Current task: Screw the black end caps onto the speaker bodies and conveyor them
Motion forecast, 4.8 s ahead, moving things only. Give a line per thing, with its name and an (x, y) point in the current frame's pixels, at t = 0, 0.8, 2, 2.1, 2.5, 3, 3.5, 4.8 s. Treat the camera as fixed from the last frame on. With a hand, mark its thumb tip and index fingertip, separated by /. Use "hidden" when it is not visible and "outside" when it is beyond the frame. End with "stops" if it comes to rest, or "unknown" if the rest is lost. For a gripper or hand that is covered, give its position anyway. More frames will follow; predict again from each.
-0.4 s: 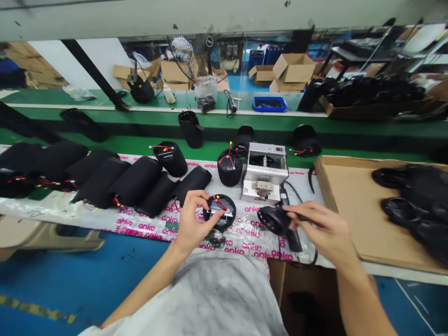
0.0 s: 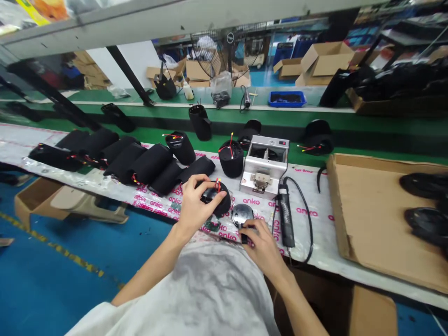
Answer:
black cylindrical speaker body: (216, 199) (209, 195) (213, 194) (213, 194) (213, 193) (207, 195) stops
black end cap with strap: (243, 217) (243, 216) (235, 187) (233, 187) (228, 180) (225, 190) (232, 190) (216, 191)
right hand: (248, 239)/(239, 235) (241, 217)/(248, 207) (236, 189)/(238, 169) (233, 190)/(235, 169) (223, 182)/(224, 167) (217, 203)/(222, 172) (229, 190)/(230, 177) (211, 215)/(223, 171)

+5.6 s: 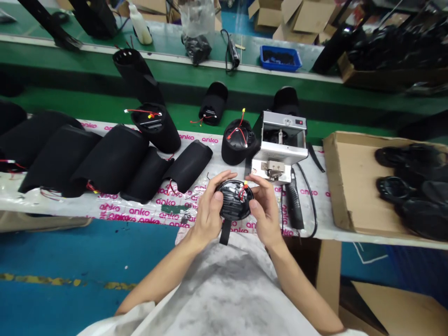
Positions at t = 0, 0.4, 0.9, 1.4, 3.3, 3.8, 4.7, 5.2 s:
black cylindrical speaker body: (214, 104) (214, 104) (214, 104) (214, 104) (176, 32) (91, 78) (94, 114) (94, 114)
left hand: (218, 193)/(231, 176) (213, 197)/(223, 185) (213, 199)/(222, 186) (213, 189)/(228, 183) (173, 51)/(148, 6) (100, 101)/(80, 81) (95, 176)/(140, 168) (215, 186)/(233, 180)
right hand: (249, 198)/(249, 176) (249, 202)/(248, 190) stops

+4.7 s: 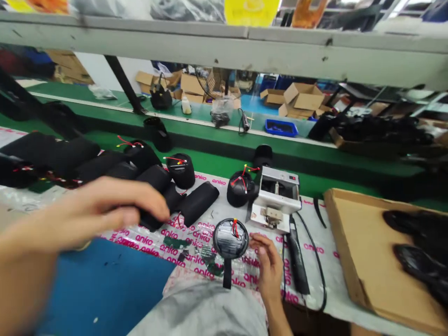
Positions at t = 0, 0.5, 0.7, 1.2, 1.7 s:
left hand: (147, 199)/(169, 198) (216, 222)/(233, 219) (217, 222)/(234, 219) (230, 215)/(244, 224) (241, 217)/(251, 236)
right hand: (258, 244)/(252, 239) (245, 244)/(247, 231) (245, 242)/(247, 229) (247, 241)/(247, 229) (281, 233)/(278, 235)

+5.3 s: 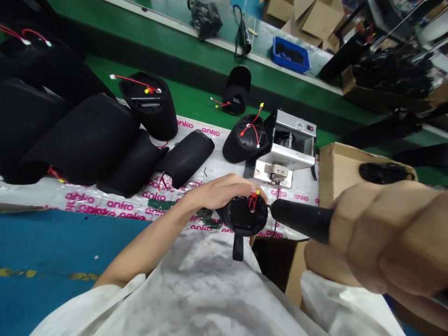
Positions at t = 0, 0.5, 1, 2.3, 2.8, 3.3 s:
left hand: (259, 188)/(266, 207) (257, 188)/(264, 205) (262, 192)/(264, 204) (236, 216)/(248, 189) (237, 214)/(248, 188) (263, 238)/(241, 186)

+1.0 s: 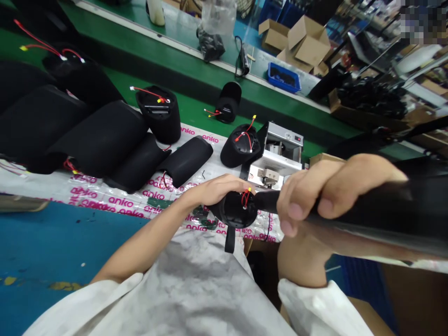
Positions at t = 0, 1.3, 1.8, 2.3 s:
left hand: (252, 189)/(255, 201) (229, 208)/(241, 188) (229, 206)/(241, 187) (253, 234)/(235, 185)

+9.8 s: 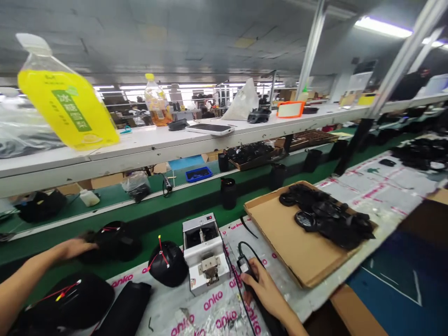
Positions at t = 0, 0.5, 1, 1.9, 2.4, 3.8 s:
black electric screwdriver: (259, 297) (252, 296) (249, 291) stops
black end cap with strap: hidden hidden (300, 222) (215, 335) (213, 324) (211, 312)
right hand: (240, 269)/(242, 269) (235, 255)/(237, 246) (293, 221)/(299, 216) outside/(205, 328) (218, 318)/(204, 301) (220, 287)/(205, 284)

